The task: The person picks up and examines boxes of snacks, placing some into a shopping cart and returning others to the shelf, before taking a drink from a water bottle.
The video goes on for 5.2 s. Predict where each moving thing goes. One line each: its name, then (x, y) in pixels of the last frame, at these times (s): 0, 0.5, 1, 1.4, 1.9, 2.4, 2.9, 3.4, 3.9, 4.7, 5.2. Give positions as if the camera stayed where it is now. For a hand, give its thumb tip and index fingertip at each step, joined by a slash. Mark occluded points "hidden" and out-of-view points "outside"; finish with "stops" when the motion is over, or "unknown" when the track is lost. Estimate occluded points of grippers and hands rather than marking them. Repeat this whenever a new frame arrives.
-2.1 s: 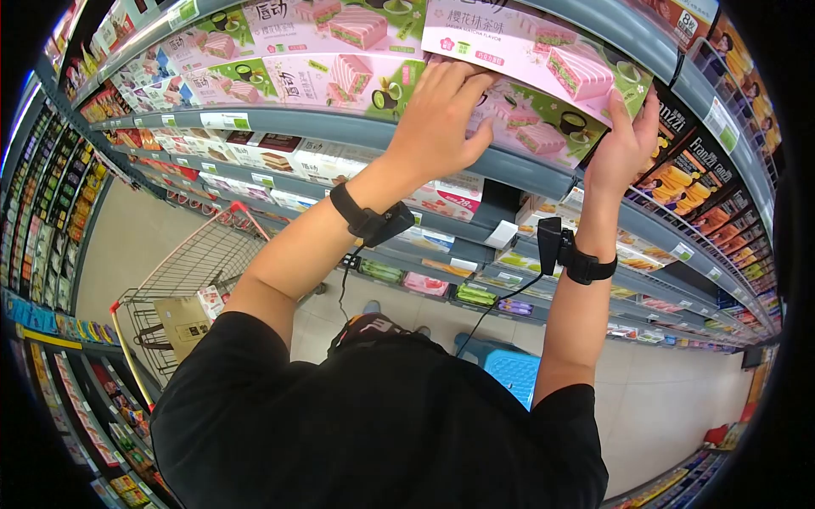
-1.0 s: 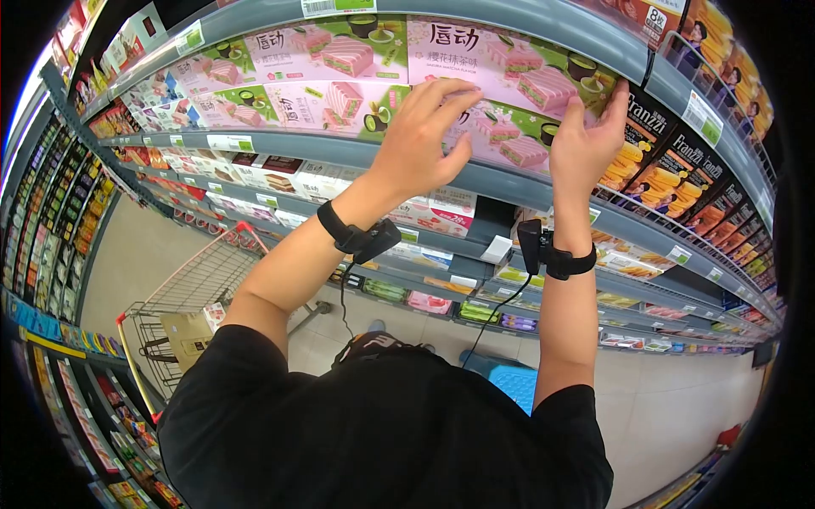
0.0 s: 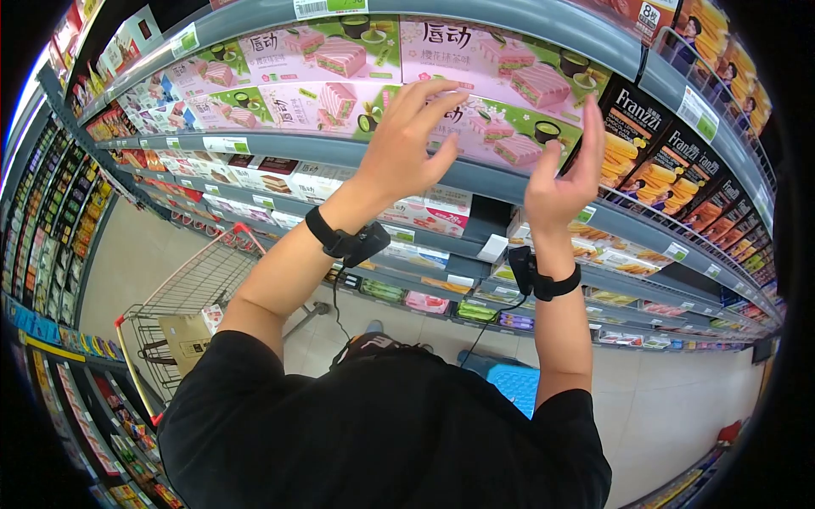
white and pink strawberry cake box: (213, 317) (213, 317) (213, 317) (213, 317) (213, 317) (213, 317) (213, 317) (213, 322) (216, 297) (323, 298) (281, 279)
left hand: (447, 136)/(465, 98) (453, 163)/(472, 135) (344, 321)/(350, 317) (287, 344)/(291, 340) (240, 353)/(243, 349) (221, 336)/(230, 339) (210, 331)/(211, 333) (217, 332)/(213, 337) (207, 306)/(209, 302) (282, 278)/(294, 267) (244, 262)/(255, 250)
right hand: (559, 143)/(591, 102) (539, 171)/(548, 138) (390, 287)/(385, 281) (305, 317)/(303, 316) (243, 329)/(245, 330) (225, 304)/(226, 307) (229, 295)/(231, 296) (226, 301)/(230, 304) (239, 292)/(240, 292) (353, 301)/(359, 290) (304, 276)/(318, 265)

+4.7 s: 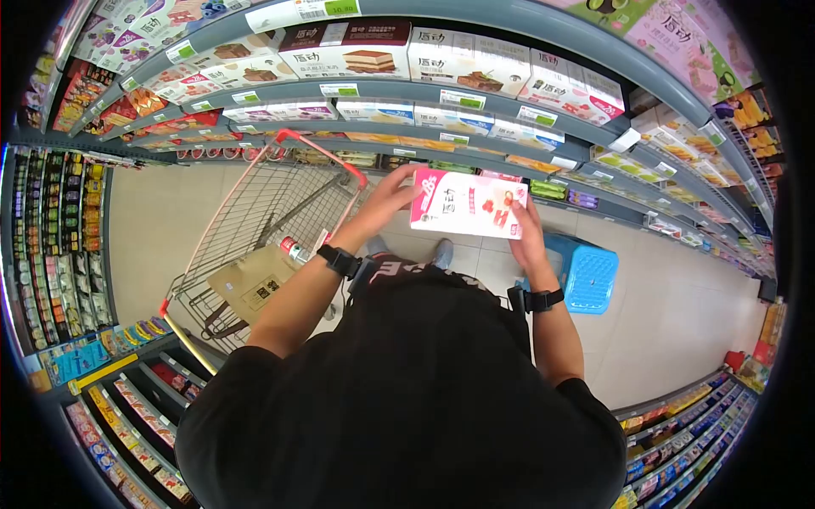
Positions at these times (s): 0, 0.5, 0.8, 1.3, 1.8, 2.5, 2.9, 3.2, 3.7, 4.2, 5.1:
white and pink strawberry cake box: (469, 204) (411, 189) (357, 189) (337, 192) (342, 190) (453, 168) (500, 164) (496, 164) (520, 176) (517, 176) (547, 141)
left hand: (418, 188)/(424, 169) (349, 178)/(358, 157) (297, 182)/(308, 163) (283, 180)/(296, 163) (290, 173)/(300, 170) (399, 141)/(421, 140) (460, 135)/(475, 136) (459, 167)/(466, 139) (481, 141)/(498, 141) (490, 144)/(499, 153) (513, 142)/(497, 112)
right hand: (514, 203)/(509, 187) (452, 181)/(455, 162) (386, 179)/(396, 156) (352, 189)/(373, 168) (366, 194)/(376, 175) (507, 169)/(516, 170) (559, 158)/(556, 152) (558, 188)/(556, 142) (562, 192)/(567, 144) (558, 189)/(562, 147) (604, 159)/(602, 141)

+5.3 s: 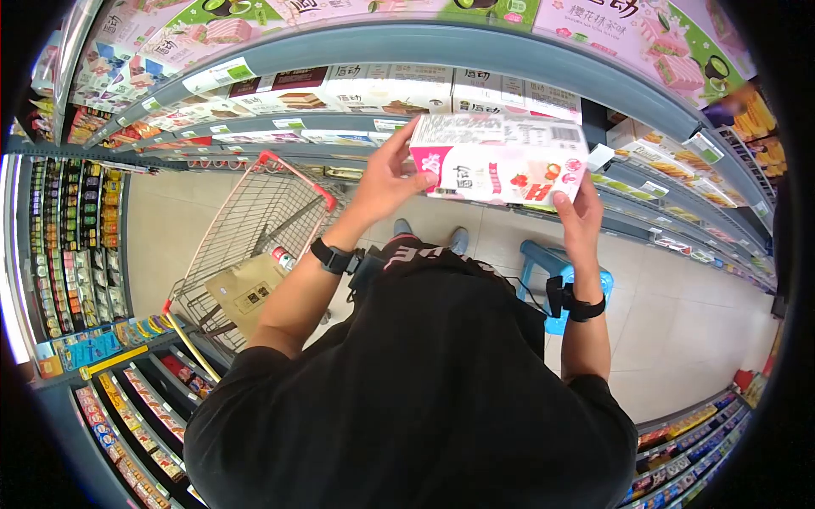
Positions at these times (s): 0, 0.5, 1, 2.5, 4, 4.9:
white and pink strawberry cake box: (499, 159) (530, 112) hidden hidden hidden hidden
left hand: (438, 176)/(422, 119) (468, 80)/(464, 70) (452, 34)/(444, 34) (527, 125)/(514, 100) (298, 283)/(294, 275) (270, 248)/(281, 230)
right hand: (556, 191)/(563, 163) (590, 131)/(582, 123) (593, 73)/(588, 71) (573, 89)/(580, 74) (275, 245)/(275, 241) (338, 262)/(347, 225)

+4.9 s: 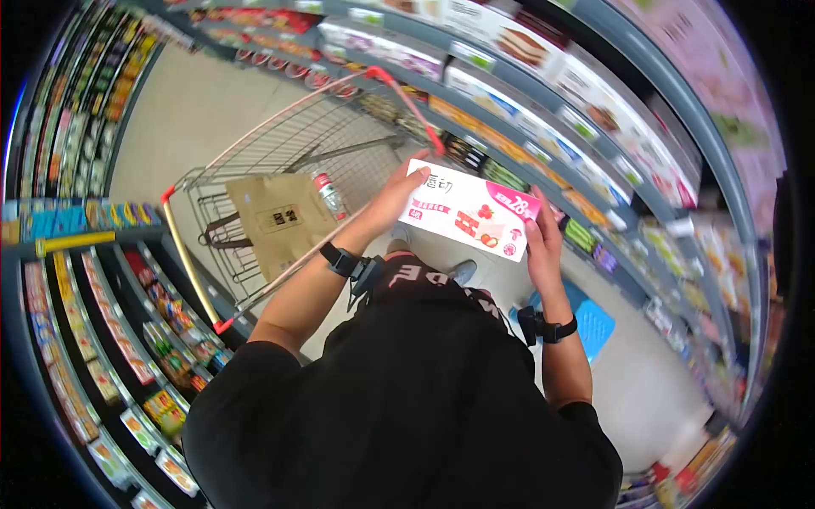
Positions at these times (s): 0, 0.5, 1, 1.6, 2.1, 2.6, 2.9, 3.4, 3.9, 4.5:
white and pink strawberry cake box: (470, 210) (559, 290) (527, 268) (519, 184) (553, 172) (604, 162) (678, 175) (683, 168) stops
left hand: (424, 170)/(430, 155) (540, 233)/(549, 250) (524, 222)/(518, 232) (495, 139)/(505, 158) (533, 117)/(544, 114) (570, 116)/(577, 90) (656, 142)/(658, 112) (672, 142)/(666, 117) (665, 139)/(663, 119) (661, 138)/(659, 120)
right hand: (526, 221)/(536, 189) (584, 341)/(616, 287) (551, 300)/(582, 247) (573, 190)/(575, 181) (588, 211)/(572, 197) (638, 220)/(628, 207) (703, 223)/(692, 215) (708, 198)/(719, 187) (697, 197)/(707, 186) (696, 195)/(703, 185)

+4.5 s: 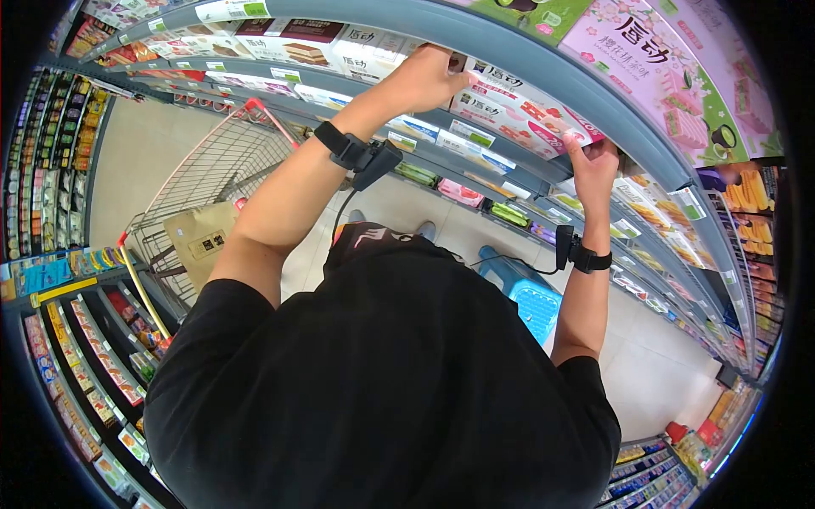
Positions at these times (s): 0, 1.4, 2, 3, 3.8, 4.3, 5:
white and pink strawberry cake box: (528, 106) (539, 83) stops
clear water bottle with red label: (241, 205) (241, 205) (236, 209) (238, 209) (278, 318) (271, 367) (164, 324)
red bottle cap: hidden (217, 237) hidden (230, 223) (258, 320) (263, 412) (159, 337)
left hand: (469, 80)/(467, 60) (238, 248)/(244, 243) (240, 219)/(243, 225) (229, 208)/(235, 219) (265, 348)/(277, 319) (263, 400)/(281, 381) (146, 353)/(153, 337)
right hand: (567, 135)/(583, 121) (255, 200)/(260, 198) (264, 193)/(273, 193) (259, 194)/(265, 194) (256, 350)/(266, 329) (265, 395)/(289, 406) (182, 336)/(176, 324)

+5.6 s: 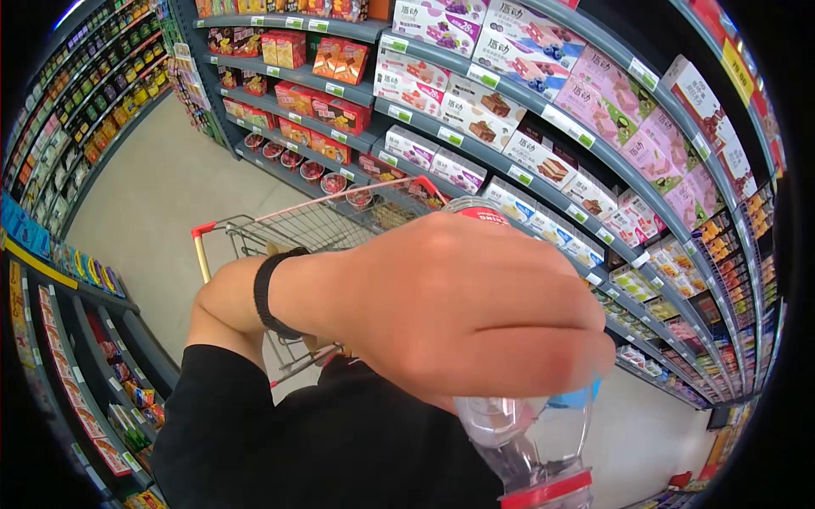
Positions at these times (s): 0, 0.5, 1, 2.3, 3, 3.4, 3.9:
clear water bottle with red label: (509, 356) (510, 238) (524, 202) hidden hidden hidden (527, 89)
left hand: (549, 375)/(584, 350) (631, 279)/(661, 272) (674, 279)/(712, 281) unknown
right hand: (484, 388)/(480, 397) (481, 393)/(476, 404) (481, 386)/(479, 390) (478, 362)/(480, 373) (477, 353)/(479, 363) (476, 356)/(478, 365) (470, 385)/(471, 392)

